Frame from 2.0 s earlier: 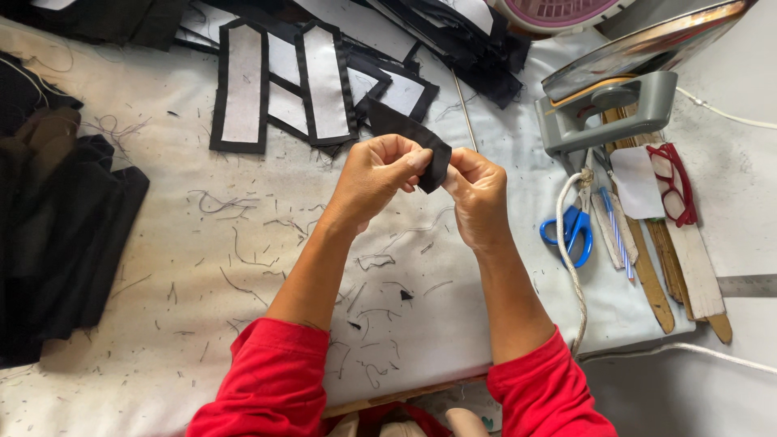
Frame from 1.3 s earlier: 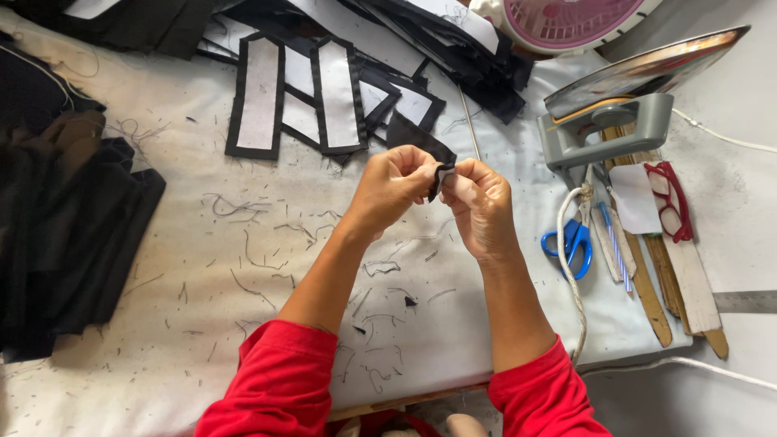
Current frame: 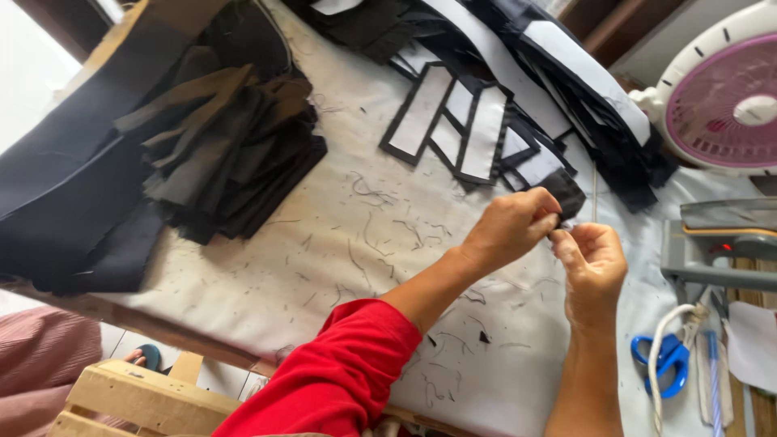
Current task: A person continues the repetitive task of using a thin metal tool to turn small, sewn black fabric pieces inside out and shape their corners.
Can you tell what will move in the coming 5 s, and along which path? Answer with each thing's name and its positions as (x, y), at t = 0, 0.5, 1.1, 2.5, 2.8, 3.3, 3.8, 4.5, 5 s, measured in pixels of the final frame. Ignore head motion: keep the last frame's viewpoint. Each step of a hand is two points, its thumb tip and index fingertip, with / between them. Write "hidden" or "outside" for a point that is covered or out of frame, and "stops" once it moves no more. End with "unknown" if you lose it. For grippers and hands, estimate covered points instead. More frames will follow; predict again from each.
black fabric tab with white interfacing: (563, 198) (551, 204) (578, 224) (484, 121) (479, 132) (492, 92) (632, 125) (711, 261) (677, 263)
thin metal tool with orange handle: (595, 204) (595, 204) (595, 204) (607, 253) (593, 237) (527, 229) (556, 223) hidden hidden
left hand: (555, 230)/(556, 216) (551, 250)/(552, 252) (472, 129)/(485, 161) (512, 157)/(515, 163) (501, 151)/(509, 155) (521, 138)/(515, 144) (611, 220)/(608, 213) (694, 295)/(724, 247) (641, 266)/(674, 256)
right hand: (561, 238)/(573, 239) (572, 252)/(574, 255) (596, 253)/(607, 243) (600, 279)/(629, 272) (601, 261)/(598, 262) (535, 258)/(529, 250) (680, 267)/(620, 215) (713, 289)/(659, 272) (749, 335)/(730, 278)

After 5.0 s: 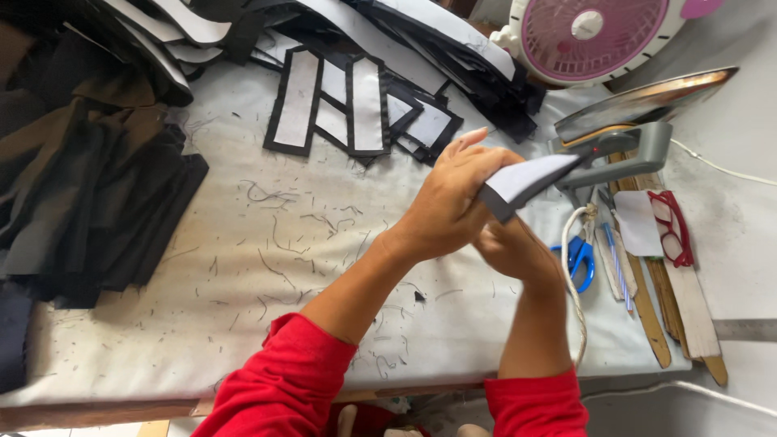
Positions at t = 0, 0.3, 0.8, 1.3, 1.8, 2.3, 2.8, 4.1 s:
black fabric tab with white interfacing: (529, 180) (546, 193) (548, 165) (520, 174) (521, 194) (499, 155) (470, 169) (401, 149)
thin metal tool with orange handle: hidden hidden hidden hidden hidden hidden (448, 205) (422, 224)
left hand: (506, 191)/(525, 174) (521, 214)/(534, 191) (510, 211)/(509, 185) (515, 195)/(519, 178) (508, 218)/(508, 191) (489, 196)/(499, 160) (486, 203)/(494, 187) (421, 139)/(432, 164)
right hand: (579, 223)/(567, 179) (546, 204)/(515, 184) (520, 181)/(536, 130) (480, 205)/(488, 160) (550, 200)/(502, 193) (463, 182)/(454, 175) (457, 202)/(441, 200) (423, 222)/(408, 225)

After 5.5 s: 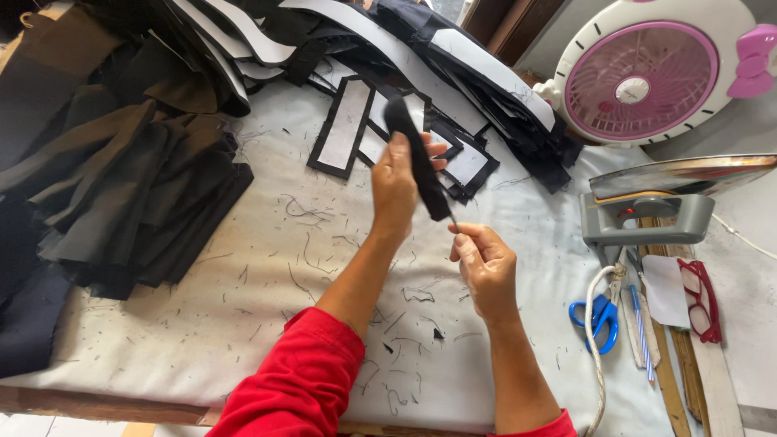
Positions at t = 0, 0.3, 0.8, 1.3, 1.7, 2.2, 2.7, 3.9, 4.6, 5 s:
black fabric tab with white interfacing: (419, 160) (440, 170) (431, 186) (445, 189) (438, 179) (377, 149) (453, 258) (451, 180) (439, 164) (449, 180)
thin metal tool with orange handle: (453, 221) (463, 231) (464, 237) (468, 243) (471, 239) (487, 235) (470, 211) (492, 238) stops
left hand: (398, 142)/(428, 146) (419, 144)/(440, 152) (423, 142)/(431, 144) (451, 155)/(461, 150) (407, 141)/(422, 143) (344, 128)/(354, 127) (485, 193)/(520, 234) (484, 209)/(480, 197) (472, 196)/(461, 197) (474, 206)/(470, 215)
right hand: (460, 245)/(452, 237) (469, 241)/(468, 236) (465, 244)/(470, 243) (476, 242)/(479, 240) (479, 241)/(482, 241) (505, 252)/(507, 251) (491, 241)/(490, 236) (538, 229)/(530, 231) (528, 230)/(515, 238) (528, 239)/(526, 256)

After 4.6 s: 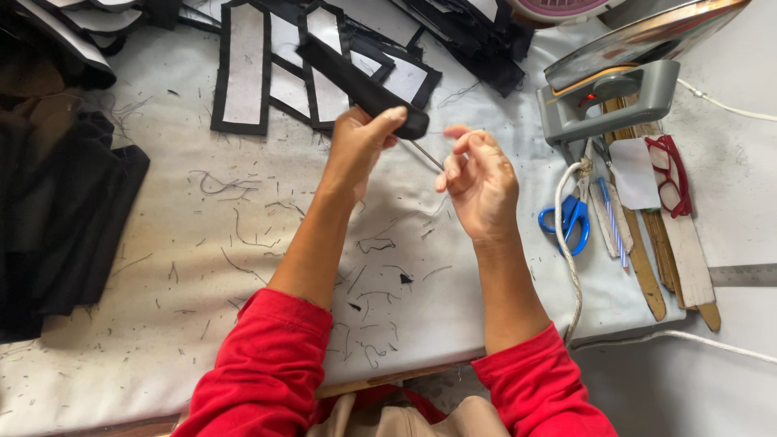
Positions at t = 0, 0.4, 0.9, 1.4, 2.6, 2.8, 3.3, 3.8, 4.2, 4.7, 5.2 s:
black fabric tab with white interfacing: (362, 87) (381, 104) (394, 108) (421, 154) (360, 70) (379, 79) (347, 99) (355, 106) (355, 108) (382, 124) (386, 132)
thin metal tool with orange handle: (432, 160) (434, 160) (433, 161) (429, 160) (416, 153) (426, 155) (410, 161) (416, 167) (418, 166) (448, 174) (444, 181)
left hand: (407, 117)/(398, 121) (415, 128)/(415, 140) (437, 129)/(436, 123) (436, 168)/(438, 173) (383, 81)/(383, 52) (402, 99)/(390, 57) (304, 57)/(331, 42) (321, 61)/(330, 54) (326, 61)/(342, 67) (363, 75)/(379, 90) (391, 90)/(400, 110)
right hand: (476, 143)/(462, 155) (477, 153)/(478, 172) (463, 144)/(470, 134) (509, 126)/(504, 119) (419, 174)/(414, 159) (430, 161)/(430, 157) (417, 174)/(416, 172) (421, 174)/(425, 172) (427, 177)/(430, 175) (461, 179)/(459, 178) (452, 183)/(451, 184)

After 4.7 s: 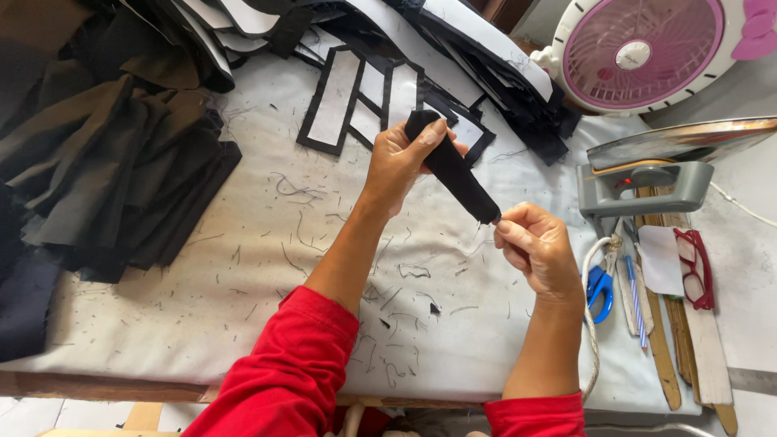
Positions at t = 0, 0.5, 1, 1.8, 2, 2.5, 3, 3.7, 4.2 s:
black fabric tab with white interfacing: (453, 169) (454, 175) (453, 180) (428, 140) (388, 130) (484, 210) hidden hidden hidden
thin metal tool with orange handle: (494, 223) (490, 229) (488, 233) (490, 215) (517, 204) (478, 197) (484, 187) (493, 188) (499, 177)
black fabric tab with white interfacing: (333, 100) (333, 100) (333, 100) (333, 100) (333, 100) (333, 100) (333, 100) (338, 94) (467, 205)
left hand: (448, 127)/(456, 141) (468, 143)/(470, 160) (467, 148)/(474, 167) (398, 108)/(425, 99) (377, 103)/(383, 94) (475, 223)/(474, 234) (57, 166)/(95, 163) (356, 125)/(318, 92) (471, 207)/(468, 201)
right hand: (504, 230)/(502, 229) (495, 232)/(494, 233) (497, 230)/(485, 241) (503, 229)/(498, 231) (523, 220)/(522, 226) (531, 195)/(531, 213) (485, 204)/(480, 202) (477, 210)/(472, 209) (495, 196)/(512, 178)

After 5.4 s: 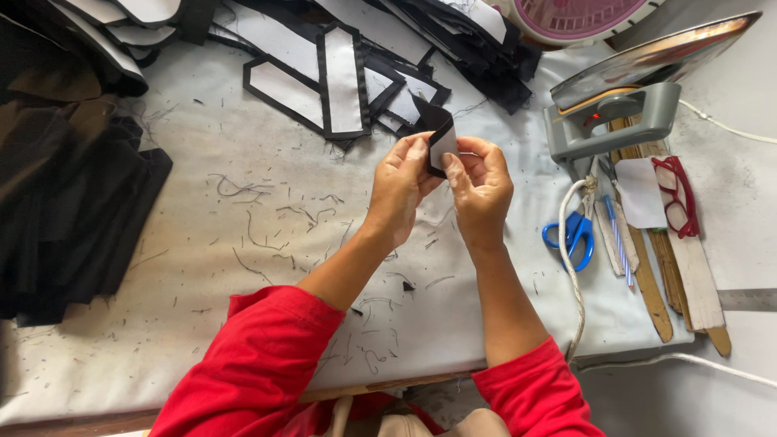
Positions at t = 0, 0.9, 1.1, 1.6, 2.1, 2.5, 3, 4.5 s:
thin metal tool with orange handle: (447, 138) (456, 149) (452, 148) (450, 144) (451, 149) (454, 151) (449, 141) (426, 160)
black fabric tab with white interfacing: (439, 136) (429, 153) (427, 147) (436, 149) (444, 170) (412, 148) (419, 138) (322, 84)
left hand: (421, 150)/(437, 140) (451, 175)/(443, 182) (445, 170)/(439, 175) (465, 172)/(461, 179) (446, 168)/(446, 166) (453, 173)/(450, 173) (440, 167)/(446, 163) (349, 82)/(365, 92)
right hand: (448, 165)/(461, 148) (450, 181)/(450, 185) (465, 175)/(461, 182) (464, 173)/(468, 188) (444, 179)/(449, 184) (455, 173)/(460, 185) (450, 170)/(458, 164) (442, 188)/(433, 181)

